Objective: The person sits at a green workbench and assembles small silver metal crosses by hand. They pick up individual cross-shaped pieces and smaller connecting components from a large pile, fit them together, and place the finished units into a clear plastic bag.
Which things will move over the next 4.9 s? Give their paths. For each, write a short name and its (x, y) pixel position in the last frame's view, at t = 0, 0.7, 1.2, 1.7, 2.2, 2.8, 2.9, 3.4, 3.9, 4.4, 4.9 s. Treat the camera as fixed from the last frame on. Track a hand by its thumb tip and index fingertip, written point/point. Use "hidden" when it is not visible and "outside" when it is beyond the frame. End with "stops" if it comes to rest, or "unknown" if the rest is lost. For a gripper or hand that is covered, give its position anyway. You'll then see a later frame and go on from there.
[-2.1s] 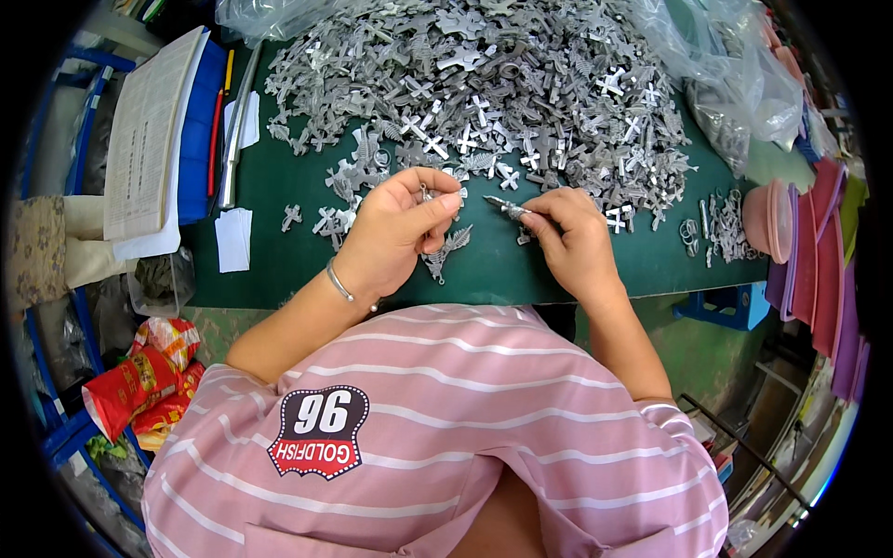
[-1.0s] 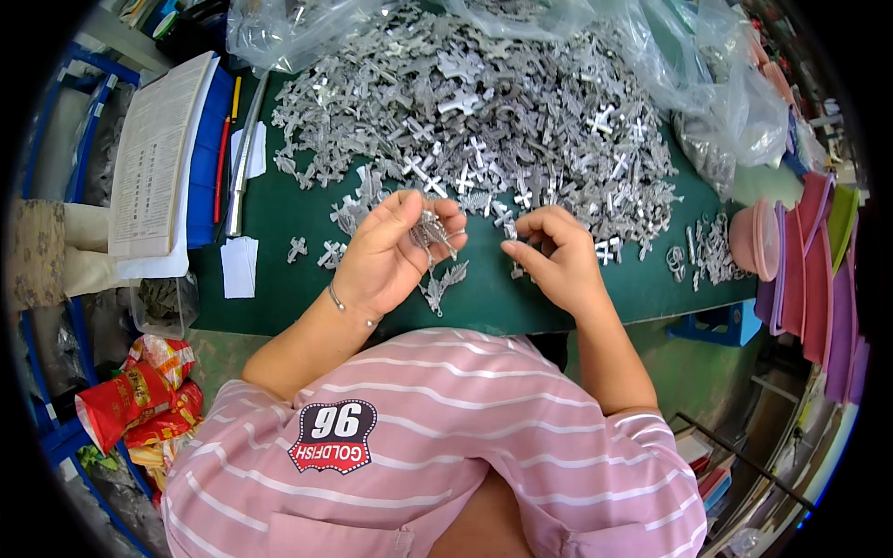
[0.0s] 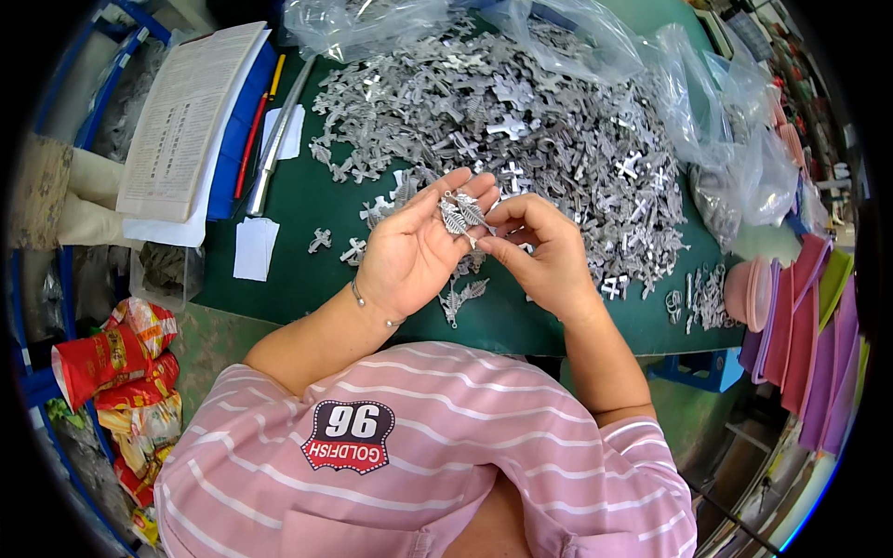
bunch of silver winged pendants: (460, 213) (461, 256) (448, 251) (413, 239) (405, 235) (421, 245) (415, 251) (433, 240) (362, 221) hidden hidden
small bunch of silver fish pendants: (553, 304) (550, 303) (568, 311) (547, 284) (521, 253) (529, 246) (530, 245) (537, 240) (491, 290) (488, 290) hidden
left hand: (430, 186)/(466, 170) (471, 224)/(490, 219) (458, 219)/(478, 215) (419, 205)/(437, 197) (410, 200)/(427, 194) (445, 253)/(429, 234) (437, 264)/(423, 245) (470, 251)/(470, 233) (357, 179)/(369, 194) (429, 276)/(426, 261) (409, 246)/(411, 237)
right hand: (488, 239)/(491, 219) (550, 313)/(562, 298) (574, 312)/(566, 297) (509, 238)/(512, 217) (531, 250)/(523, 241) (483, 219)/(495, 218) (482, 223)/(493, 220) (511, 243)/(508, 254) (491, 299)/(491, 287) (495, 299)/(497, 286) (591, 4)/(576, 5)

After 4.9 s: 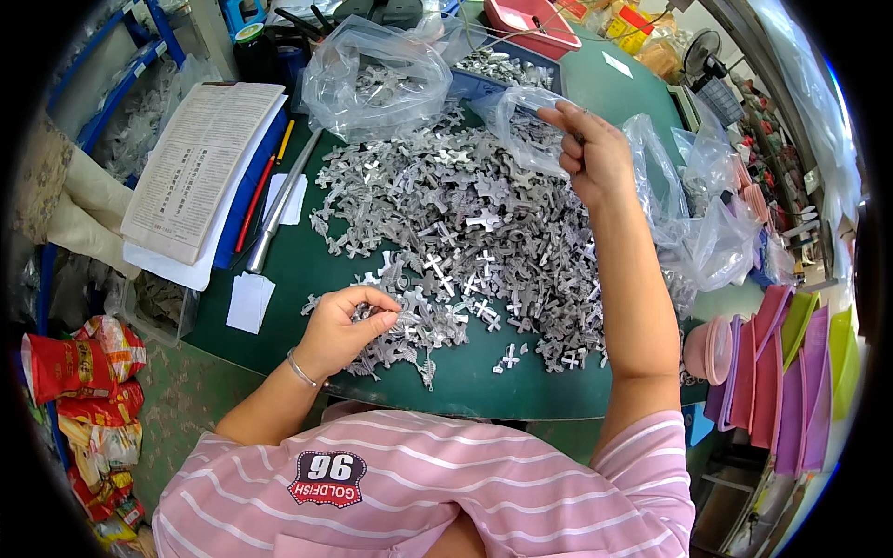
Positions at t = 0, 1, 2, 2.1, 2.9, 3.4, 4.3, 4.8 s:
bunch of silver winged pendants: hidden (313, 294) hidden hidden (395, 330) (374, 315) (333, 287) (340, 320)
handful of silver fish pendants: hidden (458, 293) (514, 312) (513, 321) (480, 367) (521, 360) (506, 342) (498, 331)
left hand: (394, 318)/(395, 311) (303, 252)/(318, 262) (360, 303)/(361, 289) (360, 301)/(362, 288) (414, 341)/(413, 334) (440, 352)/(438, 349) (365, 284)/(365, 281) (351, 371)/(348, 354)
right hand: (566, 109)/(554, 108) (437, 293)/(441, 288) (490, 324)/(487, 317) (480, 334)/(478, 326) (467, 365)/(467, 360) (529, 354)/(504, 331) (446, 306)/(450, 299) (517, 302)/(500, 304)

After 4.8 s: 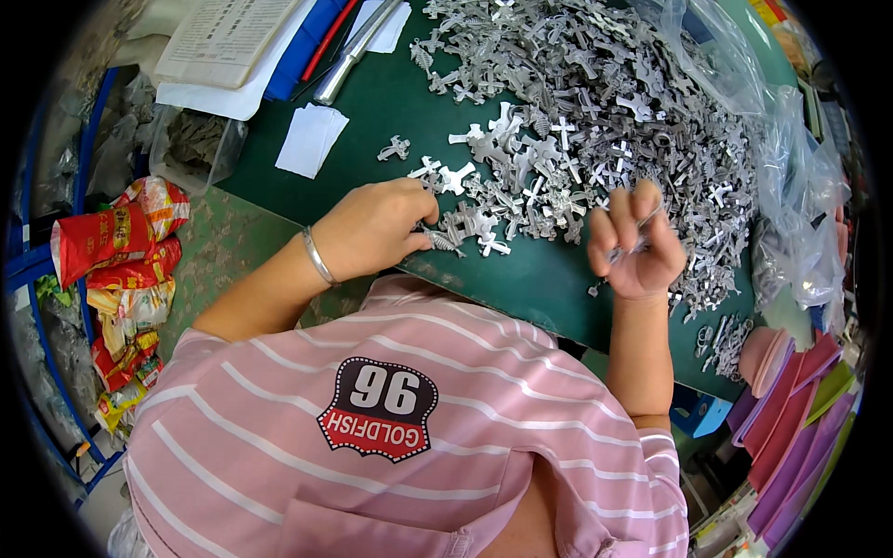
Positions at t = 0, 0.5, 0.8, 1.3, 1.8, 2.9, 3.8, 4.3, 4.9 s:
bunch of silver winged pendants: (429, 176) (430, 219) (471, 222) (539, 87) (524, 92) hidden (541, 155) (545, 156) hidden
silver fish-shaped pendant: (442, 240) (482, 246) (530, 286) (541, 279) stops
handful of silver fish pendants: (628, 243) (540, 254) (569, 294) hidden hidden hidden (612, 217) (622, 213) (672, 149)
left hand: (423, 242)/(425, 222) (461, 248)/(458, 234) (494, 250)/(494, 235) (558, 102)/(554, 87) (536, 106)/(534, 91) (509, 148)/(516, 132) (581, 175)/(577, 155) (589, 174)/(582, 160) (589, 151)/(592, 142)
right hand: (660, 217)/(640, 211) (509, 261)/(505, 250) (554, 297)/(555, 289) (613, 101)/(621, 81) (559, 126)/(572, 113) (589, 164)/(581, 162) (578, 201)/(591, 184) (595, 204)/(597, 175) (704, 130)/(685, 102)

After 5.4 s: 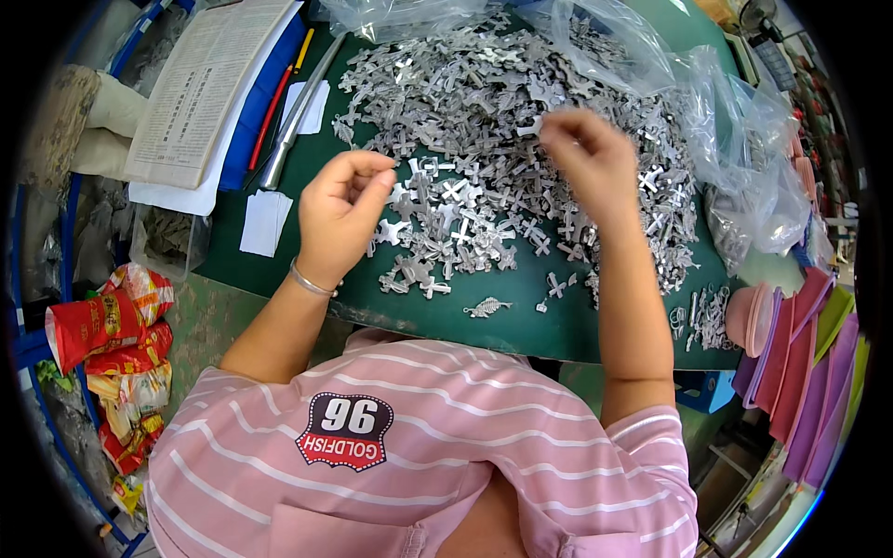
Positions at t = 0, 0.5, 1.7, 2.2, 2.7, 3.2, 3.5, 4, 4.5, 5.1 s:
bunch of silver crosses: hidden hidden (442, 215) (442, 224) (448, 224) (454, 225) stops
ornate silver crucifix pendants: hidden (518, 203) (553, 216) (540, 222) (527, 228) (528, 248) (529, 249) stops
left hand: (392, 179)/(393, 166) (458, 202)/(463, 184) (460, 226)/(478, 199) (452, 203)/(463, 207) (461, 225)/(478, 208) (464, 226)/(471, 216) (479, 240)/(486, 233) (486, 241)/(492, 233) stops
right hand: (555, 136)/(553, 119) (528, 199)/(521, 199) (569, 230)/(561, 206) (532, 211)/(538, 197) (542, 236)/(533, 214) (541, 252)/(532, 228) (541, 250)/(531, 232) (538, 251)/(532, 238) stops

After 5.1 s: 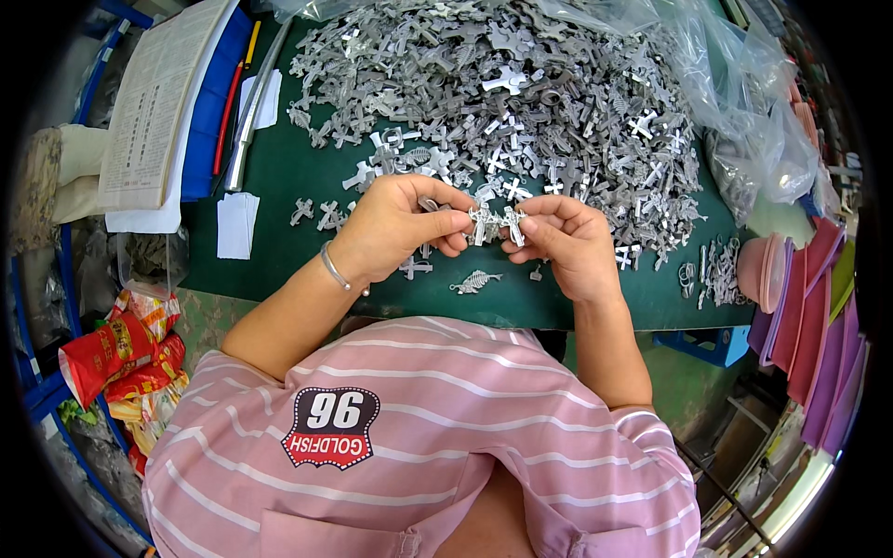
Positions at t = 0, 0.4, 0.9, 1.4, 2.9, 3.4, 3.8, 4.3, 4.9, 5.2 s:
bunch of silver crosses: (428, 205) (426, 213) (436, 176) hidden (503, 205) (491, 214) (479, 214) (377, 205) (419, 206) (406, 200)
ornate silver crucifix pendants: (512, 223) (585, 231) (583, 234) (582, 237) (595, 252) (588, 253) (583, 255) hidden hidden hidden
left hand: (465, 218)/(472, 207) (403, 199)/(423, 197) (467, 188)/(470, 181) (513, 203)/(509, 193) (541, 223)/(543, 215) (531, 233)/(530, 226) (519, 226)/(514, 221) (397, 162)/(408, 166) (443, 215)/(441, 203) (444, 215)/(443, 201)
right hand: (528, 218)/(517, 206) (615, 209)/(590, 223) (531, 211)/(537, 203) (600, 235)/(582, 221) (612, 249)/(598, 245) (607, 250)/(591, 243) (607, 245)/(589, 241) (494, 244)/(501, 222) (499, 235)/(503, 219) (505, 203)/(508, 181)

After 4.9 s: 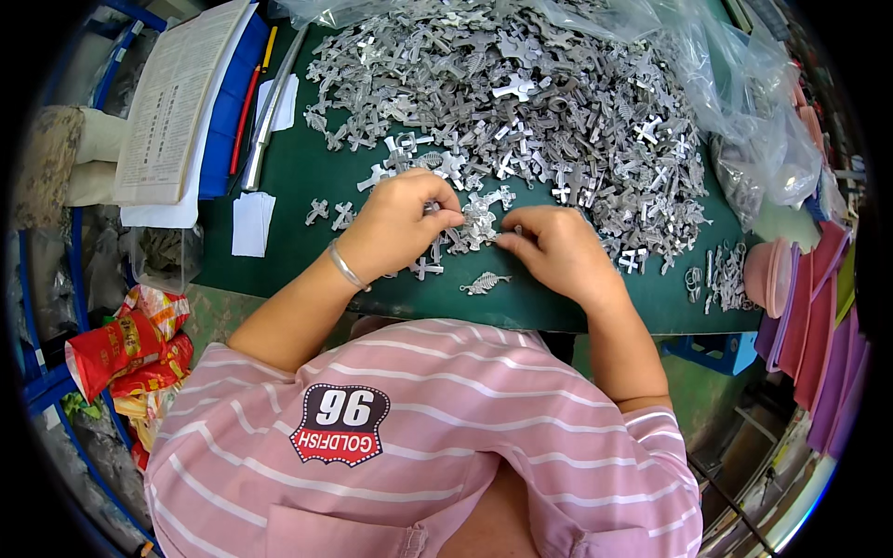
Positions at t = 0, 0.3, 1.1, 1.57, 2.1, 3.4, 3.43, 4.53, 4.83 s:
bunch of silver crosses: (431, 208) (419, 201) (384, 210) hidden hidden (407, 198) (408, 198) (376, 213) (368, 199)
ornate silver crucifix pendants: hidden hidden (569, 230) hidden hidden hidden hidden (548, 243) (483, 221)
left hand: (455, 217)/(453, 206) (455, 216)/(455, 204) (399, 177)/(407, 174) (461, 246)/(454, 237) (442, 254)/(440, 241) (448, 197)/(450, 192) (447, 198)/(449, 192) (380, 165)/(390, 171) (402, 202)/(401, 198)
right hand: (509, 238)/(512, 223) (514, 206)/(517, 185) (561, 193)/(550, 190) (483, 189)/(499, 194) (497, 200)/(499, 194) (538, 206)/(540, 199) (533, 209)/(537, 203) (545, 209)/(516, 201) (473, 226)/(475, 213)

